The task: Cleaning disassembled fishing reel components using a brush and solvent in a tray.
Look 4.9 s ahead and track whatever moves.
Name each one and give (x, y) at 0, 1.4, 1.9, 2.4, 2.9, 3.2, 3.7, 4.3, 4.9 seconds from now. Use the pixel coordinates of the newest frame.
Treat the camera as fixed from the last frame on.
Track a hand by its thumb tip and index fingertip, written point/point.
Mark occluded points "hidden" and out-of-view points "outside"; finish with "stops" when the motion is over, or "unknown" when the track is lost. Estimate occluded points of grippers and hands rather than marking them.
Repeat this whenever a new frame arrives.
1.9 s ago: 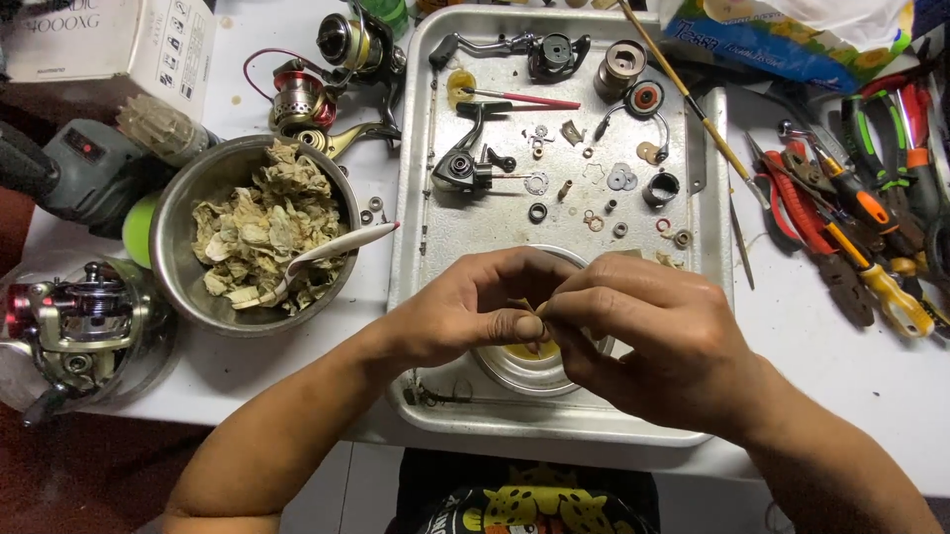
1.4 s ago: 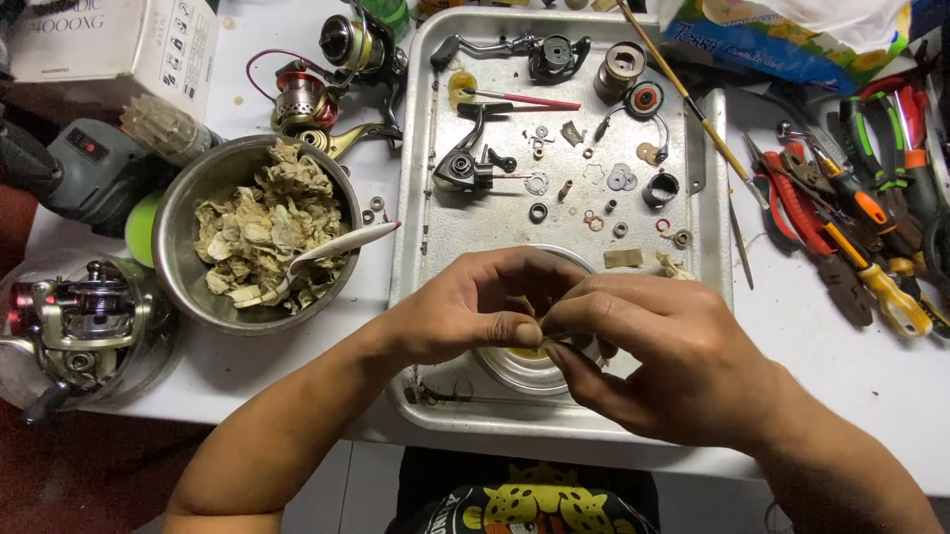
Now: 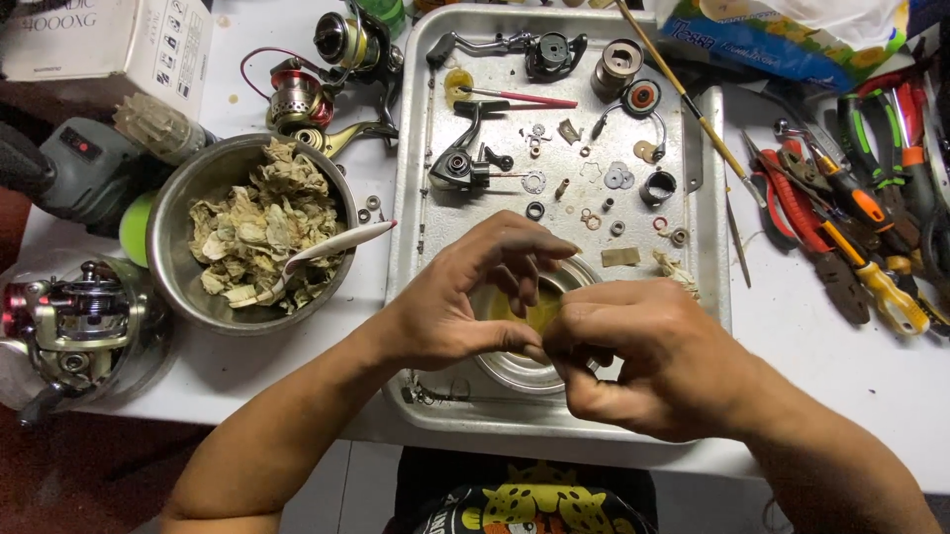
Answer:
left hand: (542, 342)/(564, 254) (537, 348)/(550, 225) (531, 345)/(561, 236) (536, 331)/(551, 223) (531, 333)/(527, 234) (527, 334)/(524, 238) (510, 297)/(531, 249) (521, 363)/(561, 275) (526, 367)/(565, 271)
right hand: (561, 360)/(560, 365) (555, 364)/(551, 364) (549, 355)/(541, 360) (545, 344)/(547, 348) (553, 339)/(538, 338) (548, 341)/(533, 338) (675, 296)/(681, 329) (676, 336)/(681, 327) (531, 384)/(536, 373)

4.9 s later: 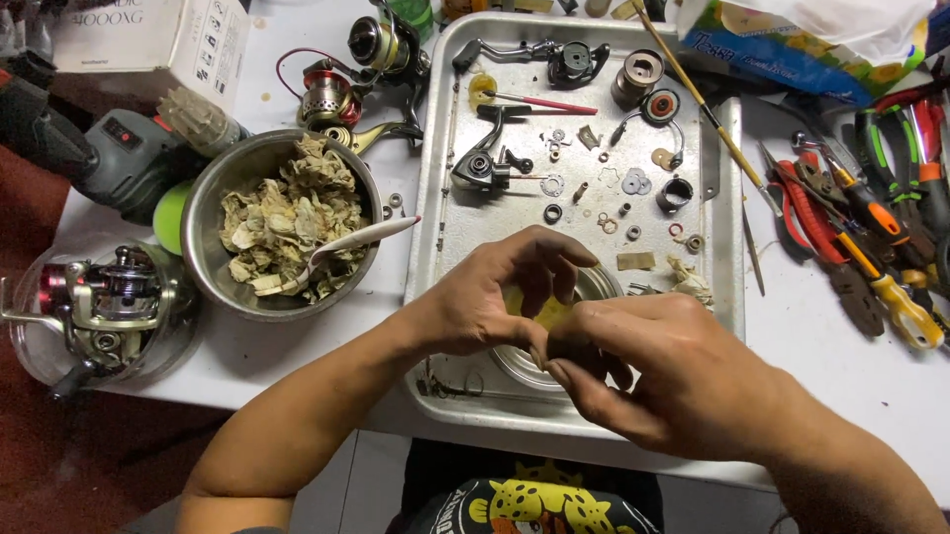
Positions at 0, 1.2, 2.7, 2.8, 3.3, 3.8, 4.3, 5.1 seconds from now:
left hand: (549, 355)/(587, 266) (563, 332)/(587, 248) (561, 341)/(581, 240) (550, 305)/(567, 235) (482, 245)/(502, 245) (465, 241)/(473, 236) (455, 213)/(461, 166) (468, 196)/(464, 187)
right hand: (554, 371)/(559, 361) (574, 357)/(589, 353) (584, 340)/(590, 359) (632, 333)/(647, 356) (699, 322)/(719, 321) (749, 206)/(712, 201) (705, 178)/(711, 168) (634, 251)/(635, 248)

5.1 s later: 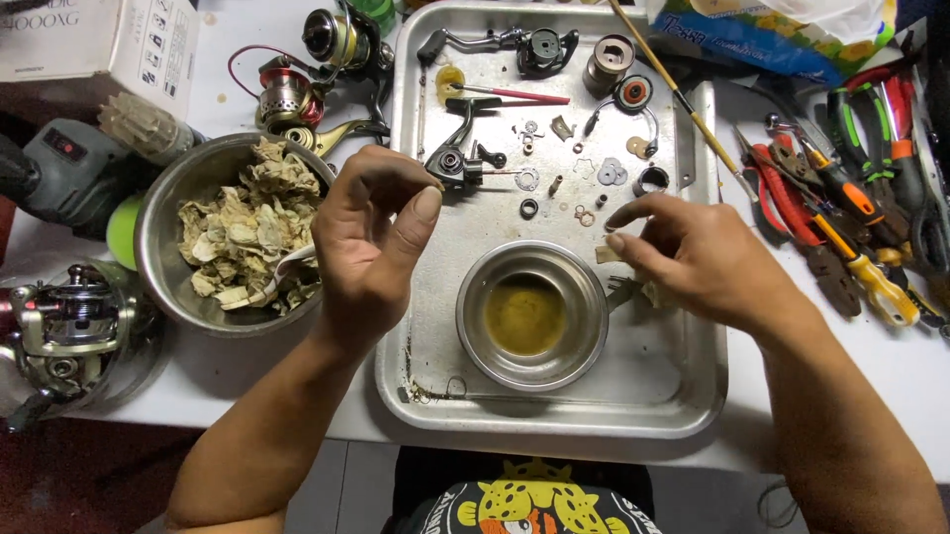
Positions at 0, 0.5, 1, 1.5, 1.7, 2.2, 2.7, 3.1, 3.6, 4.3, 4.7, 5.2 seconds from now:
small steel solvent bowl: (530, 314) (525, 317) (576, 199) (621, 135) (578, 167) (466, 237) (456, 249) (464, 245) (464, 245) (471, 242) (471, 242) (522, 278)
round metal ball bearing: (672, 233) (672, 233) (672, 233) (672, 233) (672, 233) (672, 233) (672, 233) (672, 233) (672, 233) (676, 230) (669, 223) (611, 260)
left hand: (431, 200)/(426, 191) (414, 198)/(402, 179) (390, 191)/(383, 172) (396, 189)/(384, 172) (396, 189)/(384, 172) (396, 190)/(389, 178) (408, 192)/(403, 178) (426, 204)/(420, 193) (443, 200)/(435, 196) (515, 326)/(507, 171) (513, 327)/(507, 171) (542, 374)/(563, 223)
right hand: (611, 245)/(613, 241) (574, 284)/(593, 302) (648, 168)/(637, 187) (701, 97)/(713, 136) (649, 134)/(656, 164) (517, 204)/(524, 226) (509, 215)/(516, 204) (711, 174)/(712, 195) (668, 309)/(676, 281) (679, 246)/(690, 219) (667, 241)/(690, 213) (613, 284)/(624, 249)

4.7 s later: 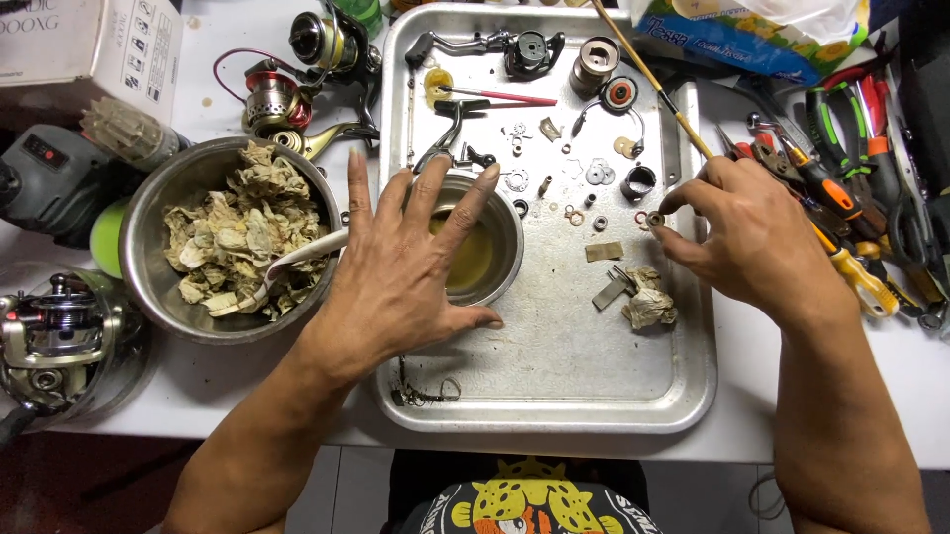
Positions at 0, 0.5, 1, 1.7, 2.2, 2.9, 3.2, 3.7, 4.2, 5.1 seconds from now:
small steel solvent bowl: (460, 242) (511, 276) (522, 291) (530, 289) (514, 290) (519, 288) stops
round metal ball bearing: (655, 220) (598, 257) (536, 280) (529, 284) (534, 293) (539, 305) (538, 303) (535, 299) (532, 294) (527, 295)
left hand: (504, 325)/(495, 170) (533, 372)/(551, 220) (524, 296)/(514, 200) (507, 283)/(511, 237) (505, 268)/(504, 224) stops
right hand: (653, 238)/(675, 209) (601, 280)/(612, 246) (542, 293)/(557, 276) (585, 266)/(587, 241) (529, 287)/(544, 282) (549, 310)/(562, 305) (541, 306)/(551, 304) (536, 275)/(548, 283) (537, 289)/(557, 293) (536, 288)/(558, 295)

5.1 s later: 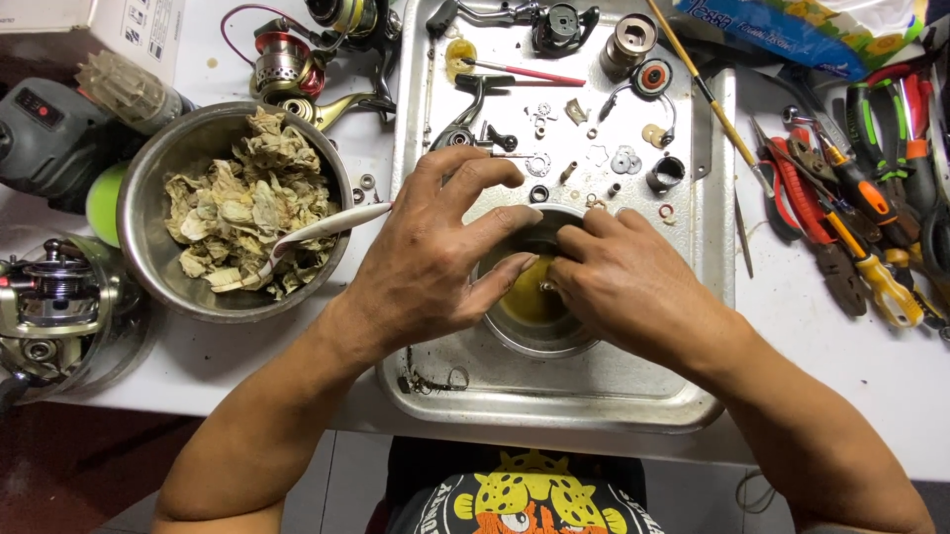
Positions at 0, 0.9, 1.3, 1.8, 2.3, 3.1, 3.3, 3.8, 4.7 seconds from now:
white and red toothbrush: (330, 225) (330, 225) (330, 225) (330, 225) (330, 225) (330, 225) (308, 231) (609, 228) (611, 285)
round metal ball bearing: (546, 286) (551, 279) (553, 275) (546, 276) (540, 278) (533, 281) (531, 282) (527, 283) (537, 286)
left hand: (531, 260)/(529, 211) (549, 352)/(565, 297) (557, 402)/(573, 286) (550, 402)/(566, 280) (552, 405)/(565, 289) (532, 404)/(546, 312) (505, 403)/(509, 333) (506, 415)/(510, 343) (535, 416)/(526, 323)
right hand: (556, 279)/(578, 288) (759, 154)/(775, 137) (723, 136)/(763, 128) (862, 108)/(882, 116) (912, 161)/(916, 154) (356, 214)/(338, 202) (376, 204)/(343, 195) (675, 257)/(679, 209) (684, 323)/(662, 278)

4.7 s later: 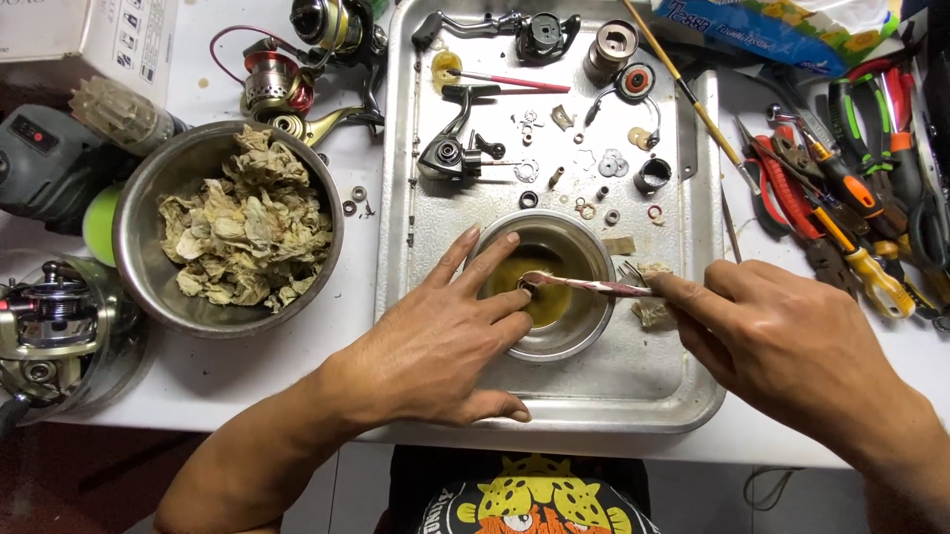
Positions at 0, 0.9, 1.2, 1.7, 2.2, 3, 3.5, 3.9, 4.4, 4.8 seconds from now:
left hand: (530, 418)/(520, 326) (540, 421)/(514, 327) (541, 420)/(522, 322) (537, 416)/(520, 323) (538, 417)/(518, 320) (549, 434)/(532, 316) (552, 427)/(536, 316) (552, 427)/(543, 308) (552, 429)/(553, 301) (545, 425)/(550, 298)
right hand: (675, 321)/(652, 278) (678, 327)/(661, 289) (677, 329)/(658, 294) (679, 326)/(670, 286) (677, 338)/(667, 303) (690, 330)/(671, 291) (692, 325)/(680, 296) (682, 336)/(660, 291) (683, 337)/(664, 297) (693, 328)/(676, 297)

